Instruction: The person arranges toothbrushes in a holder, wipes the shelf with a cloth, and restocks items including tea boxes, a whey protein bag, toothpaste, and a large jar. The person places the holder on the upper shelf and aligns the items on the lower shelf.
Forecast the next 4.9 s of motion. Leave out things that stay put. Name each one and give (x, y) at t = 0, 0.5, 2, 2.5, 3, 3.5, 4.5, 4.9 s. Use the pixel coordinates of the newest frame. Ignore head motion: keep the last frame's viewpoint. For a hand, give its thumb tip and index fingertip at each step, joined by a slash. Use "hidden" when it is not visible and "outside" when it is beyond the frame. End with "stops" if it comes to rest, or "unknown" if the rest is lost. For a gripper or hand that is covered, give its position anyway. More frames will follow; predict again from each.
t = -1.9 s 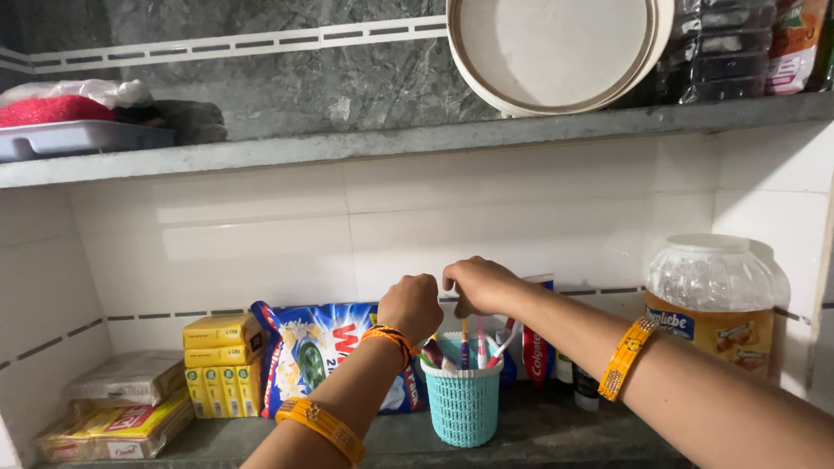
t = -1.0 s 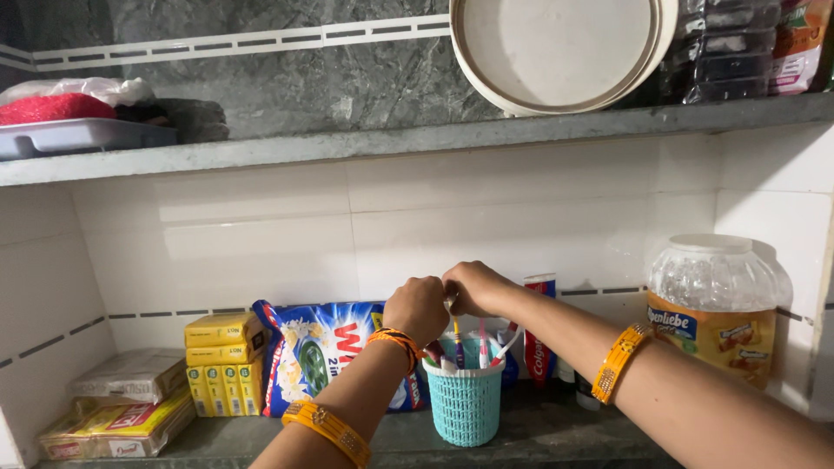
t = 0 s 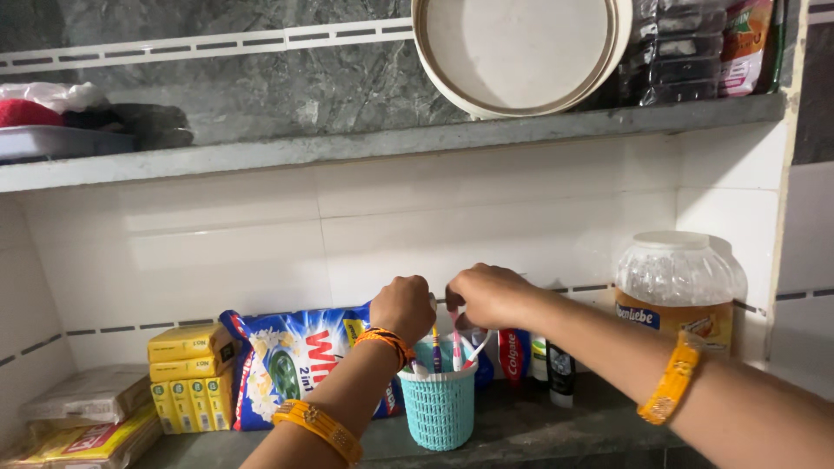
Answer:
teal plastic toothbrush holder: (439, 405) (439, 405) (439, 405) (435, 401) (368, 374) (119, 181) (162, 98) (174, 103)
yellow toothbrush: (435, 339) (435, 339) (435, 339) (433, 335) (316, 291) outside hidden hidden
pink toothbrush: (456, 339) (456, 331) (456, 331) (453, 331) (387, 281) (170, 59) (185, 21) (198, 38)
white toothbrush with red bristles: (478, 347) (474, 351) (480, 334) (473, 334) (425, 278) (244, 47) (212, 6) (222, 22)
left hand: (425, 301)/(420, 304) (422, 302)/(420, 305) (379, 369)/(341, 349) (433, 399)/(385, 361) (361, 382)/(294, 325) (35, 150)/(85, 131) (131, 58)/(111, 60) (154, 86)/(132, 87)
right hand: (465, 326)/(453, 310) (490, 328)/(473, 332) (464, 412)/(501, 342) (432, 412)/(460, 339) (369, 384)/(396, 293) (141, 165)/(200, 129) (134, 86)/(215, 46) (176, 106)/(228, 60)

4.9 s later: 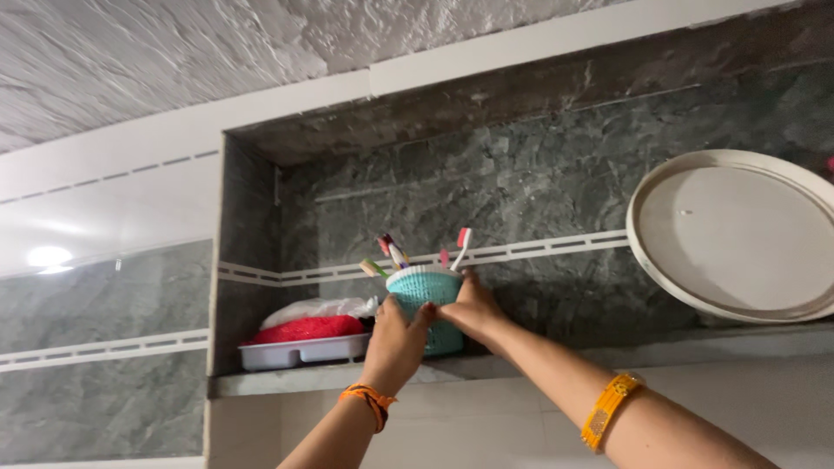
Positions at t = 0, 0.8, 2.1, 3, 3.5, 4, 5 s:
teal plastic toothbrush holder: (426, 310) (417, 298) (416, 299) (411, 301) stops
pink toothbrush: (444, 259) (431, 250) (423, 249) (417, 251) stops
white toothbrush with red bristles: (463, 248) (456, 242) (456, 245) (450, 250) stops
left hand: (430, 303)/(400, 299) (431, 326)/(379, 303) (429, 326)/(375, 304) (419, 325)/(381, 305) (418, 330)/(393, 321) stops
right hand: (427, 313)/(457, 272) (430, 327)/(459, 288) (447, 333)/(441, 312) (444, 338)/(430, 314) (442, 334)/(436, 295) (440, 338)/(428, 302) (439, 341)/(433, 302)

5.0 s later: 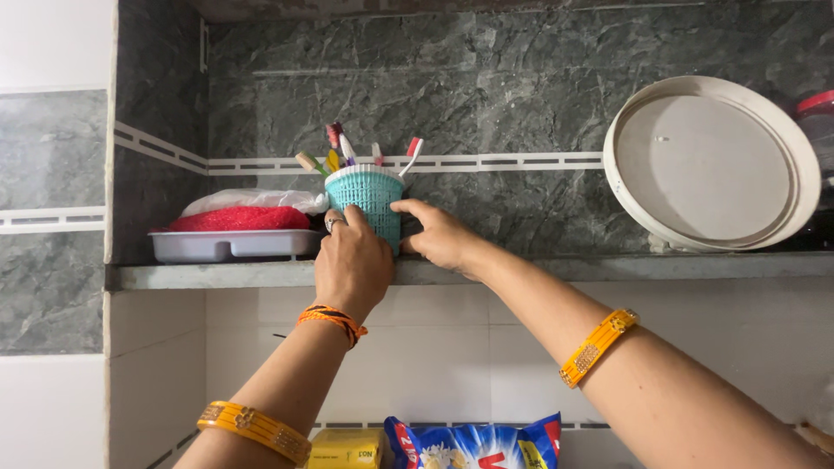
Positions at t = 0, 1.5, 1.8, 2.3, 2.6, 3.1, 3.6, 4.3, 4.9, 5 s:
left hand: (381, 239)/(355, 225) outside outside outside outside outside outside outside outside outside
right hand: (400, 249)/(395, 209) outside outside outside outside outside outside outside outside outside

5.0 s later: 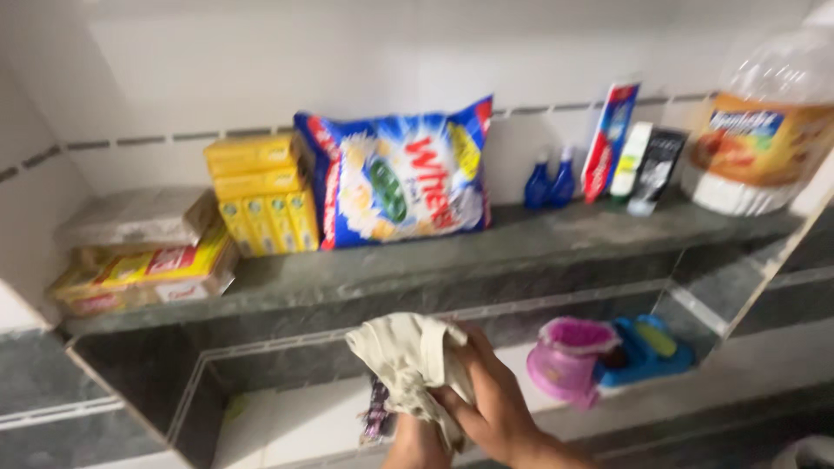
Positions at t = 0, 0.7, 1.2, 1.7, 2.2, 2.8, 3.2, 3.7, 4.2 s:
off-white cleaning cloth: (412, 367) outside outside outside outside outside outside outside outside
left hand: (426, 360)/(441, 347) outside outside outside outside outside outside outside outside
right hand: (439, 399)/(441, 343) outside outside outside outside outside outside outside outside

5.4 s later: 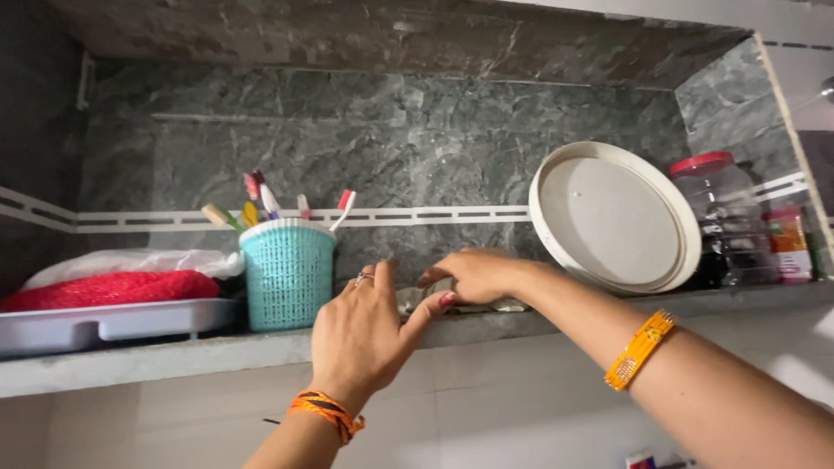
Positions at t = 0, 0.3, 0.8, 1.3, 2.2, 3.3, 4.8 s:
off-white cleaning cloth: (469, 302) (497, 280) (484, 295) (531, 297) (472, 293) (479, 303) (480, 304)
left hand: (446, 297)/(384, 269) (442, 287)/(388, 278) (463, 294)/(461, 274) (501, 294)/(488, 283) (480, 282)/(435, 284) (464, 255)/(443, 276) (459, 248)/(425, 269)
right hand: (445, 303)/(424, 286) (485, 270)/(438, 254) (493, 284)/(458, 265) (538, 294)/(497, 280) (477, 301)/(444, 280) (450, 313)/(425, 286) (461, 309)/(439, 293)

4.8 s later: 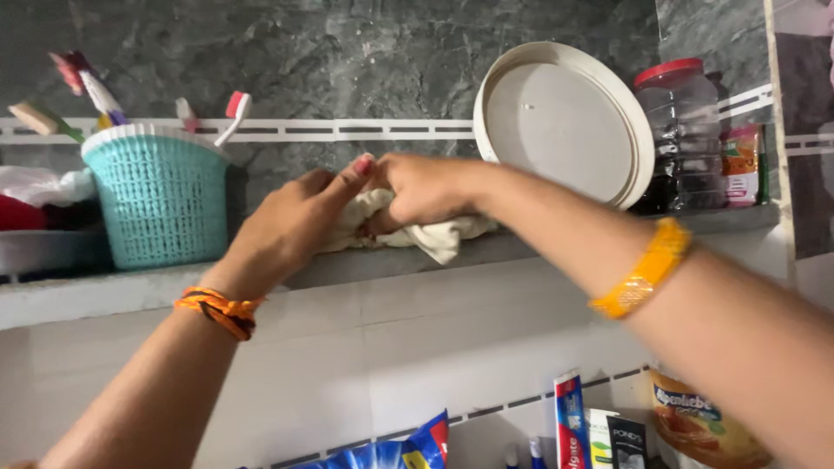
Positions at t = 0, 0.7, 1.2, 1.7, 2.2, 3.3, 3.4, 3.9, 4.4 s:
off-white cleaning cloth: (404, 227) (409, 236) outside outside outside outside outside outside outside
left hand: (364, 162)/(342, 189) (351, 198)/(341, 198) outside outside outside outside outside outside outside
right hand: (382, 232)/(361, 216) (418, 223)/(366, 199) (29, 398)/outside outside outside outside outside outside outside

